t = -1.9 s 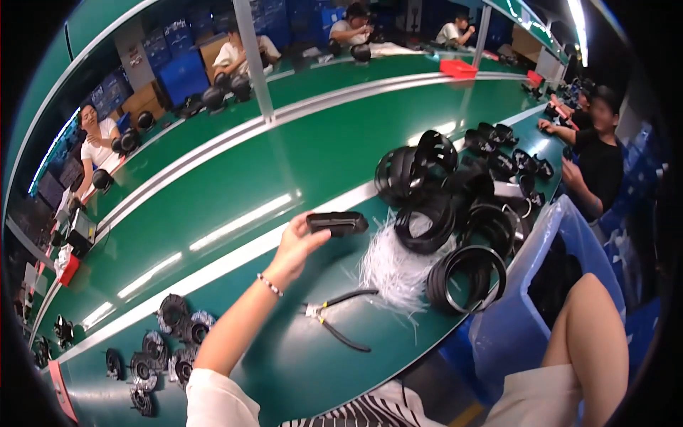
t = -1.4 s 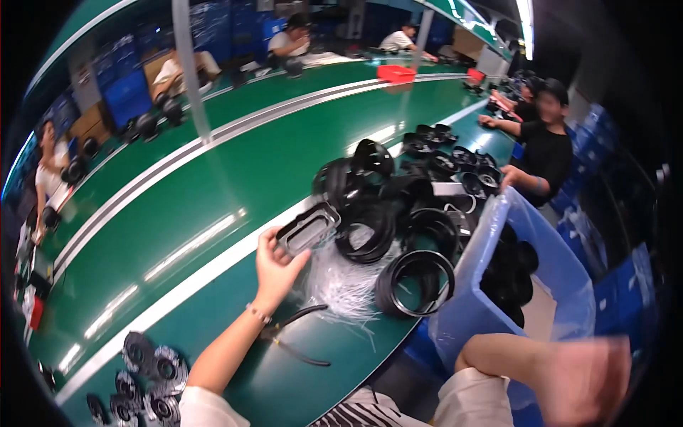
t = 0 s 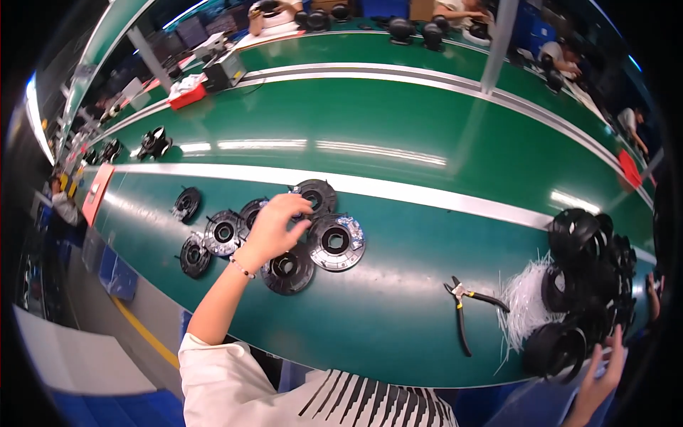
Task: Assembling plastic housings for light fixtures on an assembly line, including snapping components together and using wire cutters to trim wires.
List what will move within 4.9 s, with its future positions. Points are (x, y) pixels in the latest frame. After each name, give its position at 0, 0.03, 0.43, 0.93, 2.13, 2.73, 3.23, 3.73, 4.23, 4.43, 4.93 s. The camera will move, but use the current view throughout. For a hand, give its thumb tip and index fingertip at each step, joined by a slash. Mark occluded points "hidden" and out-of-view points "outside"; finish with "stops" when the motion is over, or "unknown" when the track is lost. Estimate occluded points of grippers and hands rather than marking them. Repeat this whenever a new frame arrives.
black disc with blue circuit board: (335, 241) (335, 241) (339, 232) (320, 281) (321, 270) (360, 279) (356, 288) (346, 281) (342, 277) (347, 275) (414, 279)
black plastic ring: (559, 350) (559, 350) (559, 350) (557, 349) (392, 275) (374, 275) (366, 285) (352, 280) (348, 275) (352, 274) (414, 273)
left hand: (308, 228)/(312, 211) (313, 232)/(319, 211) (322, 233)/(336, 215) (315, 276)/(305, 248) (323, 258)/(331, 250) (360, 257)/(371, 255) (351, 255)/(382, 261) (346, 248)/(380, 255) (329, 244)/(375, 251) (341, 262)/(372, 258) (361, 233)/(386, 239)
right hand: (608, 344)/(624, 321) (596, 350)/(613, 326) (556, 351)/(579, 339) (578, 351)/(592, 340) (394, 304)/(384, 241) (361, 312)/(407, 244) (376, 333)/(395, 239) (354, 323)/(381, 242) (340, 312)/(380, 242) (336, 307)/(389, 244) (378, 323)/(431, 271)

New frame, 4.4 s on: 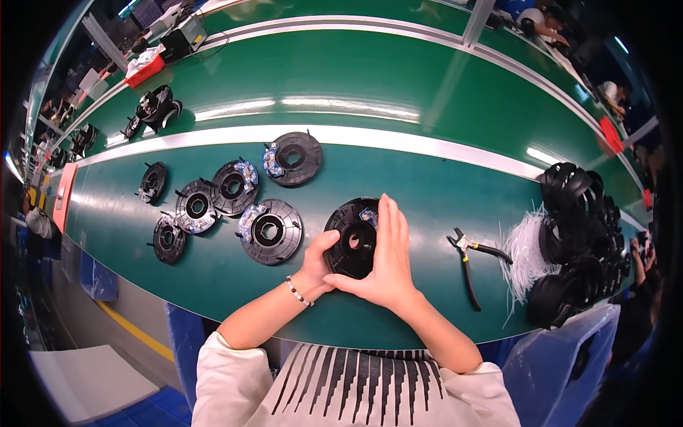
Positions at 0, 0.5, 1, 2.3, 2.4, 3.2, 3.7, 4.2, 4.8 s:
black disc with blue circuit board: (355, 240) (478, 239) (381, 95) (434, 103) stops
black plastic ring: (359, 238) (468, 231) (372, 96) (434, 103) stops
black disc with blue circuit board: (292, 159) (292, 159) (292, 159) (318, 171) (327, 153) (349, 223) (345, 231) (343, 236) (362, 244)
black plastic ring: hidden hidden (548, 302) (394, 236) (395, 233) (375, 218) (354, 227) (351, 232) (364, 241)
left hand: (331, 225)/(365, 216) (352, 189)/(380, 194) (335, 85)/(348, 88) (315, 152)/(308, 147) (310, 144)/(305, 138) (320, 195)/(359, 191) (299, 194)/(357, 192) (322, 212)/(357, 206) (341, 222)/(371, 214)
right hand: (330, 277)/(385, 200) (383, 291)/(443, 227) (554, 296)/(556, 301) (379, 269)/(398, 193) (380, 262)/(397, 186) (351, 263)/(393, 171) (336, 270)/(366, 183) (338, 274)/(362, 184) (350, 280)/(374, 189)

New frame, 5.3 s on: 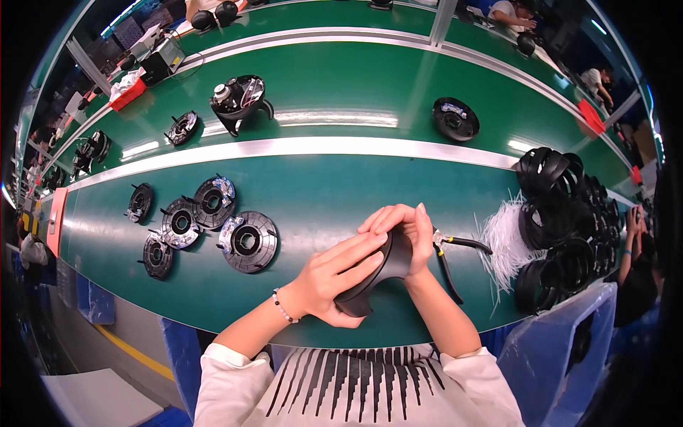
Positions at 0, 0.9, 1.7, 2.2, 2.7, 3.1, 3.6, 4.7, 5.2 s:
black disc with blue circuit board: (368, 269) (355, 255) (337, 254) (336, 257) (329, 269) (331, 276) (326, 250) (341, 229) (341, 229)
black plastic ring: (376, 271) (357, 256) (339, 254) (337, 259) (330, 270) (332, 278) (328, 252) (341, 229) (341, 229)
black and yellow wire cutters: (443, 243) (443, 243) (443, 243) (443, 243) (443, 243) (443, 243) (443, 243) (448, 254) (439, 117)
black motor housing with wires: (240, 101) (240, 101) (240, 101) (240, 101) (240, 101) (240, 101) (240, 101) (395, 92) (419, 88)
left hand: (367, 305)/(383, 252) (339, 253)/(357, 220) (303, 224)/(347, 213) (303, 240)/(349, 215) (296, 274)/(355, 221) (302, 272)/(355, 233) (293, 226)/(335, 210) (402, 92)/(404, 91) (420, 93)/(415, 95)
right hand: (420, 202)/(380, 233) (389, 215)/(379, 195) (322, 293)/(364, 204) (317, 291)/(365, 213) (312, 304)/(362, 234) (308, 310)/(366, 244) (373, 294)/(425, 241) (458, 287)/(465, 245) (446, 140)/(455, 119)

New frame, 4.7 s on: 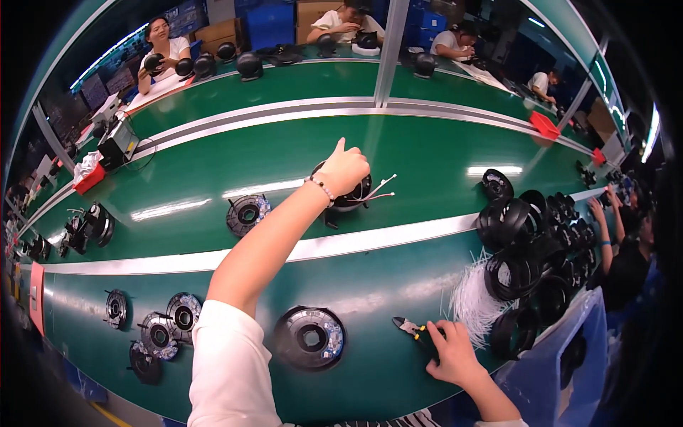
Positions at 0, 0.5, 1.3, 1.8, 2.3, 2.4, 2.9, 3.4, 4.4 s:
black and yellow wire cutters: (419, 333) (394, 207) (418, 197) (456, 252) (368, 294) (351, 289) (330, 289) (303, 281) (393, 304)
black motor housing with wires: (346, 190) (368, 189) (392, 191) stops
black disc with blue circuit board: (249, 215) (249, 215) (249, 215) (249, 215) (240, 273) (219, 298) (231, 302) stops
black motor housing with wires: (98, 224) (98, 224) (98, 224) (98, 224) (98, 224) (98, 224) (126, 215) (145, 211) (261, 234)
left hand: (355, 178)/(357, 176) (372, 180)/(367, 182) (395, 180)/(389, 184) (340, 217)/(355, 190) (244, 257)/(252, 237) (223, 266)/(225, 247) (141, 206)/(148, 208) (175, 227)/(168, 205) (272, 234)/(270, 215)
right hand: (434, 360)/(435, 323) (402, 230)/(410, 206) (428, 216)/(433, 207) (460, 273)/(468, 247) (393, 301)/(389, 276) (379, 297)/(373, 272) (362, 292)/(350, 265) (346, 289)/(336, 252) (406, 308)/(414, 278)

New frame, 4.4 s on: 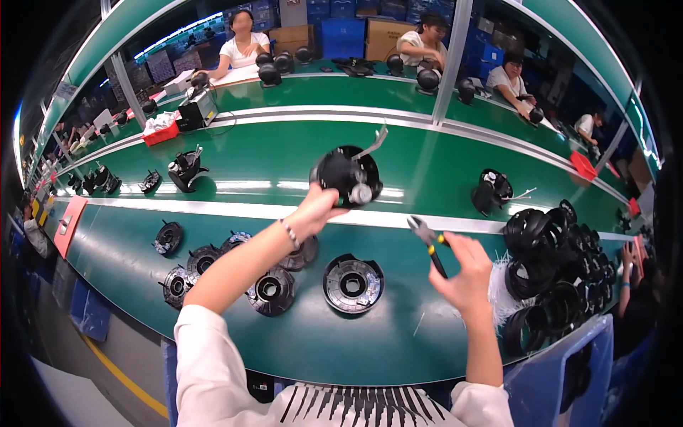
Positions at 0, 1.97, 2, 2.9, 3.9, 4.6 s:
black disc with blue circuit board: (353, 285) (369, 298) (367, 297) (339, 291) (324, 287) (350, 294)
black plastic ring: (353, 284) (371, 297) (368, 296) (340, 290) (325, 284) (350, 291)
black and yellow wire cutters: (433, 242) (419, 291) stops
black motor housing with wires: (348, 177) (488, 177) stops
left hand: (341, 197)/(341, 184) (359, 299)/(367, 292) (358, 297)/(363, 286) (295, 268)/(348, 264) (303, 259)/(342, 264) (346, 311)/(338, 278)
right hand: (440, 265)/(449, 237) (374, 311)/(399, 263) (367, 324)/(389, 262) (335, 333)/(347, 256) (338, 326)/(338, 285) (366, 320)/(372, 288)

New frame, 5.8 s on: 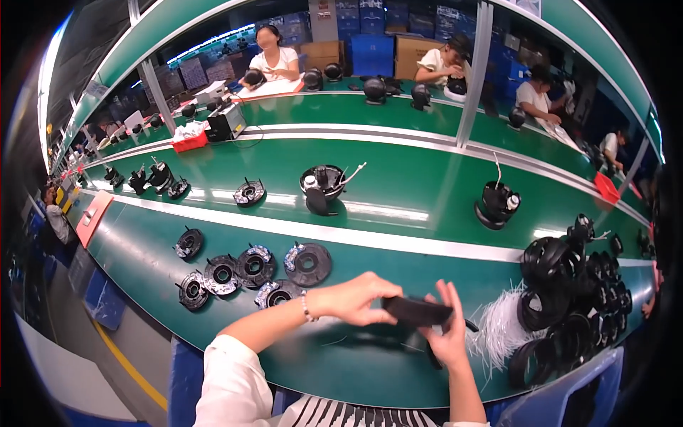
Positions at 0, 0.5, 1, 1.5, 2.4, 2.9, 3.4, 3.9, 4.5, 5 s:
black disc with blue circuit board: (416, 312) (416, 212) (445, 218) stops
black plastic ring: (416, 312) (416, 212) (445, 218) stops
black and yellow wire cutters: (440, 336) (440, 336) (445, 323) (451, 293) (439, 249) (443, 253) (401, 298) (397, 310) stops
black motor housing with wires: (321, 188) (321, 188) (332, 190) (367, 193) (403, 223) (416, 228) (385, 195) (420, 190) stops
black disc with blue circuit board: (249, 193) (249, 193) (249, 193) (249, 193) (249, 193) (249, 193) (249, 193) (249, 193) (249, 193) (344, 216)
black plastic ring: (530, 363) (530, 363) (530, 363) (530, 363) (530, 363) (530, 363) (530, 363) (530, 363) (530, 363) (406, 307)
left hand: (391, 317)/(402, 300) (391, 232)/(400, 205) (321, 176)/(323, 182) (354, 200)/(356, 187) (379, 233)/(382, 195) (388, 237)/(394, 199) (370, 191)/(377, 186) (364, 180)/(357, 180) (333, 195)/(319, 184) (351, 214)/(349, 206)
right hand: (419, 328)/(448, 287) (415, 354)/(442, 312) (440, 340)/(450, 313) (460, 320)/(443, 296) (425, 278)/(453, 249) (430, 284)/(453, 254) (397, 327)/(412, 294) (421, 336)/(442, 312) (534, 367)/(538, 366) (406, 336)/(431, 329)

